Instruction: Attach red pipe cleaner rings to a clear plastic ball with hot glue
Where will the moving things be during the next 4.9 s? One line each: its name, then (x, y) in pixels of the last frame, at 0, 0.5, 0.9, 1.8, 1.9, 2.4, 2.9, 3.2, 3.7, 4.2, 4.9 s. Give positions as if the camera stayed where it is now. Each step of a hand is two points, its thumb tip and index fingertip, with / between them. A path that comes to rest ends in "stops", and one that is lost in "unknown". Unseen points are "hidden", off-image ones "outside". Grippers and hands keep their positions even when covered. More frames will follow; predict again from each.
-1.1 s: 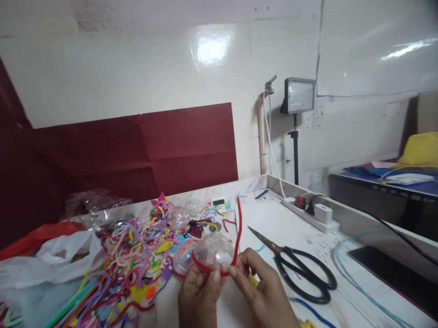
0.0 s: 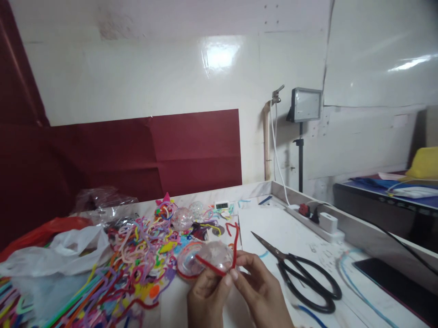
left hand: (230, 272)/(226, 263) (234, 273)/(229, 266) (235, 272)/(228, 268) (240, 281)/(234, 277) (241, 281)/(235, 277) (241, 279)/(234, 279) (241, 281)/(235, 279) (239, 281)/(233, 277) (241, 279)/(235, 282) (238, 282)/(234, 285) (238, 280)/(231, 281)
right hand: (233, 269)/(234, 266) (238, 259)/(235, 257) (239, 260)/(240, 268) (245, 266)/(243, 270) (245, 267)/(243, 270) (247, 270)/(236, 269) (249, 271)/(238, 275) (250, 273)/(233, 267) (249, 276)/(232, 266) (245, 279)/(232, 279) (246, 278)/(232, 279)

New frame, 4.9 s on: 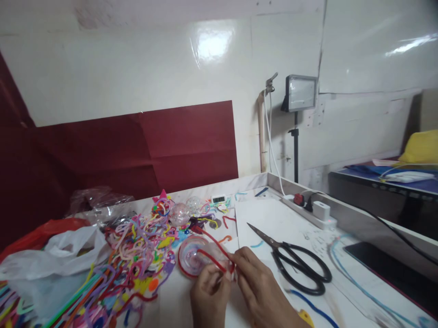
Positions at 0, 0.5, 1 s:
left hand: (231, 271)/(225, 272) (221, 266)/(222, 263) (217, 268)/(222, 281)
right hand: (239, 269)/(226, 271) (238, 273)/(222, 267) (234, 281)/(222, 261)

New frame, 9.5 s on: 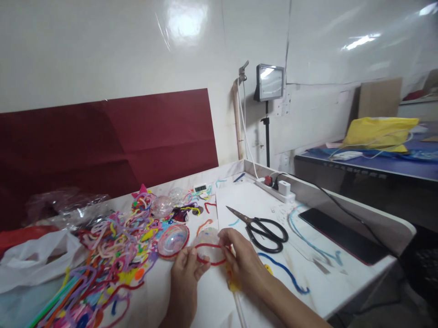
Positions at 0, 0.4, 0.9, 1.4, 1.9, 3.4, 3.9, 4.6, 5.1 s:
clear plastic half ball with red pipe cleaner: (209, 247) (210, 248) (210, 247) (210, 247) (210, 247) (208, 239) (210, 240) (206, 235) (205, 237)
left hand: (200, 246)/(196, 252) (199, 247)/(196, 252) (200, 248)/(195, 253) (198, 247)/(194, 252) (196, 248)/(193, 252) (194, 253)/(189, 245) (189, 256)/(187, 244) (202, 245)/(203, 248) (217, 245)/(215, 248)
right hand: (227, 247)/(220, 243) (229, 241)/(225, 236) (212, 242)/(212, 237) (206, 240)/(210, 239) (208, 238)/(213, 238) (235, 242)/(230, 235) (230, 263)/(222, 221) (228, 238)/(224, 221) (230, 246)/(225, 224)

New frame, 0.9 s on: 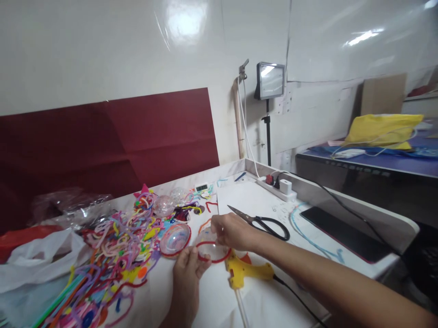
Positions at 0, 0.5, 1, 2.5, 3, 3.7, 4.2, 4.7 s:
clear plastic half ball with red pipe cleaner: (211, 246) (212, 245) (212, 245) (209, 237) (211, 238) (207, 233) (207, 236) (203, 238)
yellow hot glue gun: (244, 272) (244, 272) (244, 272) (244, 272) (244, 272) (231, 279) stops
left hand: (202, 246)/(196, 251) (200, 245)/(196, 251) (198, 247)/(195, 251) (196, 251)/(190, 244) (191, 254)/(188, 243) (203, 244)/(204, 246) (218, 243)/(217, 246) (214, 240)/(213, 245)
right hand: (214, 240)/(213, 235) (207, 238)/(211, 238) (210, 237)/(214, 236) (236, 241)/(231, 233) (232, 262)/(223, 220) (229, 237)/(225, 220) (232, 244)/(226, 223) (229, 248)/(223, 226)

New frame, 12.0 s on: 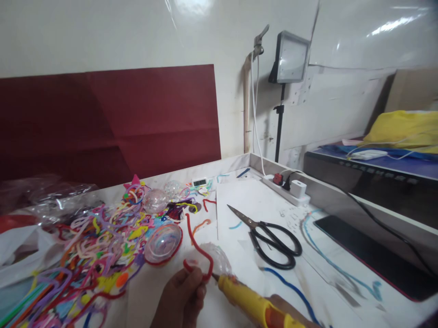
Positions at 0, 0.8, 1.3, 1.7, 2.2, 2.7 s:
clear plastic half ball with red pipe cleaner: (211, 261) (198, 259) (190, 257) (193, 258) (193, 257) (188, 254)
yellow hot glue gun: hidden hidden (240, 282) (235, 299) stops

